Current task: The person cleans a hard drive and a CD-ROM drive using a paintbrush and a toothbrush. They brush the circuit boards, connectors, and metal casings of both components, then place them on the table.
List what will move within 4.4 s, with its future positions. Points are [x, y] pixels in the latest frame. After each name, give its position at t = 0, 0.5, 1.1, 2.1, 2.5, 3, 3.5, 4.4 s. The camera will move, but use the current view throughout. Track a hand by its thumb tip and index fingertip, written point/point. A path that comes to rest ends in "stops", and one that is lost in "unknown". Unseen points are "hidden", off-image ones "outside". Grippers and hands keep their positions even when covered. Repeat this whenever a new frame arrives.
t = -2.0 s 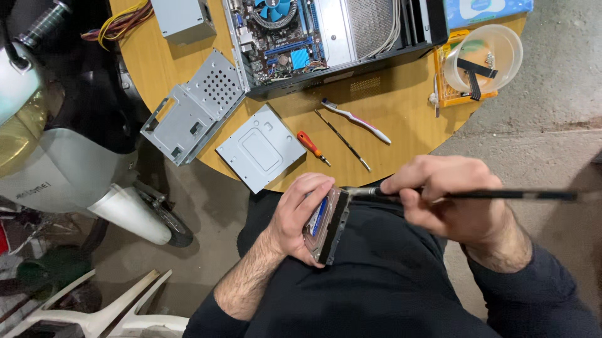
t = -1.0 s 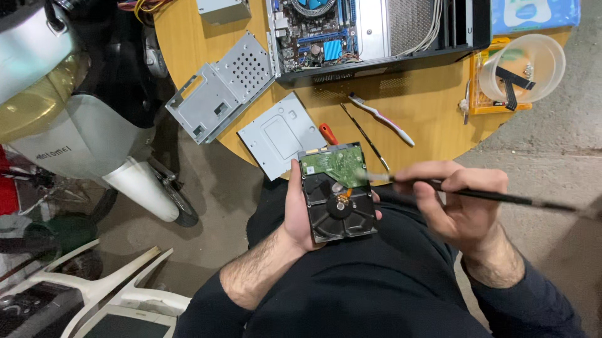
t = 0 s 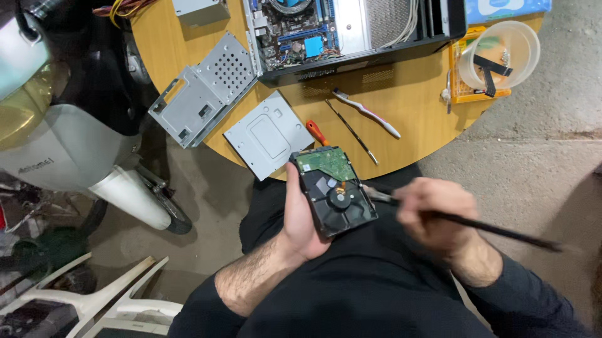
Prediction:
hard drive with blue label: [334, 192] [342, 191] [342, 198] [341, 206] [342, 208] [329, 191] [320, 187] [306, 185]
long black paintbrush: [459, 220] [436, 248] [430, 242] [447, 200] [436, 212] [453, 228] [428, 262] [411, 236]
left hand: [289, 158]/[348, 158] [320, 167]/[356, 168] [310, 172]/[359, 185] [295, 176]/[359, 187] [291, 160]/[370, 199] [280, 173]/[359, 173] [281, 202]/[348, 160] [263, 217]/[327, 136]
right hand: [393, 213]/[408, 218] [383, 217]/[398, 231] [371, 215]/[385, 226] [390, 196]/[409, 194] [369, 220]/[389, 213] [401, 225]/[435, 242] [358, 252]/[378, 255] [349, 241]/[373, 251]

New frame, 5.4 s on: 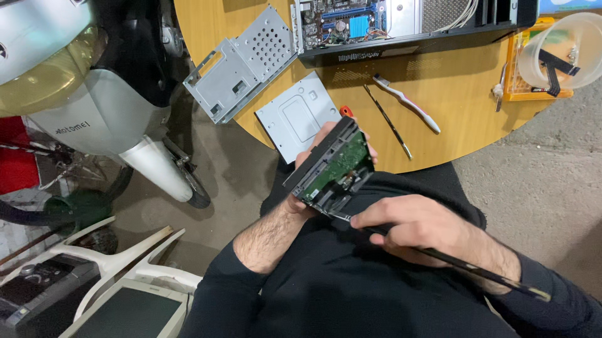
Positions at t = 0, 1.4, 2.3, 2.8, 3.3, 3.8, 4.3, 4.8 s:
hard drive with blue label: [332, 169] [330, 161] [323, 168] [315, 161] [324, 169] [326, 168] [326, 157] [350, 154]
long black paintbrush: [440, 255] [447, 234] [429, 208] [454, 216] [449, 211] [458, 206] [460, 207] [419, 141]
left hand: [309, 218]/[360, 140] [315, 207]/[346, 136] [287, 206]/[330, 130] [269, 165]/[342, 130] [281, 181]/[336, 133] [275, 176]/[335, 134] [275, 165]/[340, 125] [346, 140]/[341, 104]
right hand: [371, 239]/[393, 248] [385, 215]/[399, 231] [371, 204]/[392, 218] [397, 196]/[414, 218] [393, 195]/[410, 216] [399, 198]/[420, 215] [425, 216]/[437, 215] [365, 201]/[403, 163]

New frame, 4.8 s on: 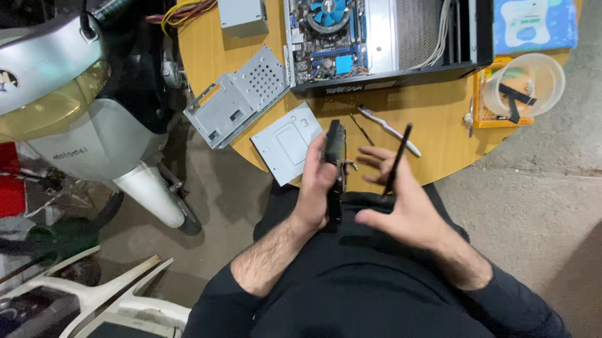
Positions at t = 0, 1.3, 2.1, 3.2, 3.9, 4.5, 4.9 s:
hard drive with blue label: [336, 174] [335, 187] [328, 190] [333, 186] [333, 185] [342, 191] [345, 192]
long black paintbrush: [397, 161] [386, 148] [442, 187] [385, 151] stops
small white cotton wad: [468, 118] [468, 118] [468, 118] [460, 115] [414, 141] [346, 197] [345, 187]
left hand: [331, 161]/[327, 130] [290, 158]/[355, 149] [290, 164]/[350, 158] [292, 154]/[363, 160] [294, 153]/[362, 159] [304, 156]/[361, 158] [305, 161]/[362, 179]
right hand: [351, 216]/[384, 181] [355, 181]/[374, 181] [390, 194]/[404, 189] [457, 129]/[456, 130] [412, 142]/[411, 135] [354, 195]/[346, 191] [346, 196]/[356, 207]

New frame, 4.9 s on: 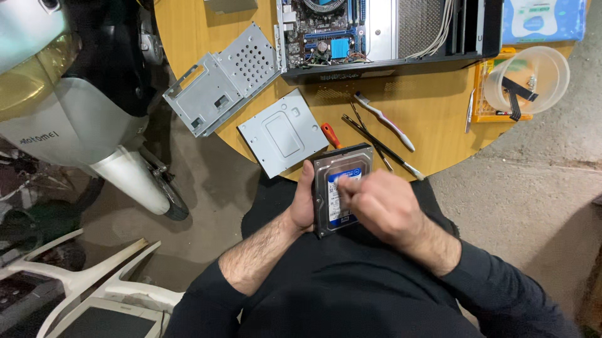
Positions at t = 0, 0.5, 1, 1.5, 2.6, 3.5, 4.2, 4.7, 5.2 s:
hard drive with blue label: [341, 190] [347, 189] [346, 182] [323, 179] [327, 157] [307, 170] [365, 159] [441, 133] [432, 125]
small white cotton wad: [342, 185] [350, 177] [352, 182] [374, 175] [422, 83] stops
left hand: [300, 156]/[360, 176] [329, 201]/[371, 188] [334, 218]/[354, 149] [275, 157]/[352, 141] [342, 190]/[297, 135] [309, 202]/[296, 143] [348, 186]/[366, 131] [407, 138]/[464, 113] [414, 159]/[437, 127]
right hand: [343, 194]/[353, 207] [355, 180]/[374, 208] [356, 189]/[379, 214] [381, 175]/[375, 173] [339, 144]/[348, 150] [318, 201]/[323, 150] [423, 139]/[417, 122] [452, 141]/[472, 129] [445, 144]/[470, 125]

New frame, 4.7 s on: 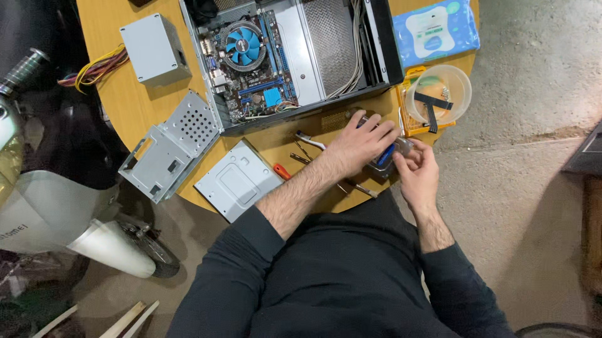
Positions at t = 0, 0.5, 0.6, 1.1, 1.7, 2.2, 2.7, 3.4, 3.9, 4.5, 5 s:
hard drive with blue label: [384, 150] [372, 146] stops
long black paintbrush: [350, 181] [350, 181] [350, 181] [350, 181] [350, 181] [329, 162] [341, 171] [406, 240] [416, 255] [415, 256] [407, 260]
gray CD-ROM drive with beige faceplate: [238, 181] [238, 181] [238, 181] [239, 178] [265, 219] [268, 219] [266, 220] [298, 278] [301, 285] [298, 285] [294, 279]
left hand: [356, 160]/[395, 132] [363, 180]/[373, 149] [335, 190]/[330, 165] [270, 199]/[231, 146] [293, 255]/[223, 190] [292, 257]/[232, 190] [289, 256]/[235, 187] outside/[298, 224] outside/[309, 233] [306, 291]/[302, 217] [305, 227]/[315, 228]
right hand: [396, 155]/[411, 140] [391, 158]/[408, 138] [395, 158]/[414, 138] [306, 198]/[303, 190] [280, 263]/[263, 205] [336, 179]/[345, 176] [343, 178]/[349, 168] [364, 251]/[397, 242] [362, 256]/[391, 251] [368, 263]/[395, 256] [342, 262]/[364, 260]

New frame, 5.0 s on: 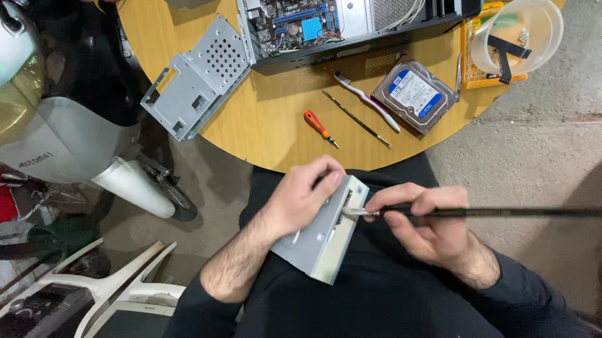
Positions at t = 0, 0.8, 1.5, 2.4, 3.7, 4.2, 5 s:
long black paintbrush: [475, 212] [431, 133] [422, 157] [446, 167] [437, 149] [436, 158] [418, 193]
gray CD-ROM drive with beige faceplate: [320, 228] [309, 201] [309, 204] [306, 207] [309, 209] stops
left hand: [338, 175]/[347, 178] [340, 131]/[332, 172] [341, 138]/[333, 178] [336, 137]/[331, 176] [336, 138]/[334, 174] [332, 133]/[332, 171] [335, 139]/[333, 175]
right hand: [383, 212]/[408, 213] [358, 160]/[372, 151] [343, 185]/[359, 176] [352, 174]/[373, 170] [358, 170]/[377, 163] [343, 176]/[363, 172] [334, 216]/[352, 214]

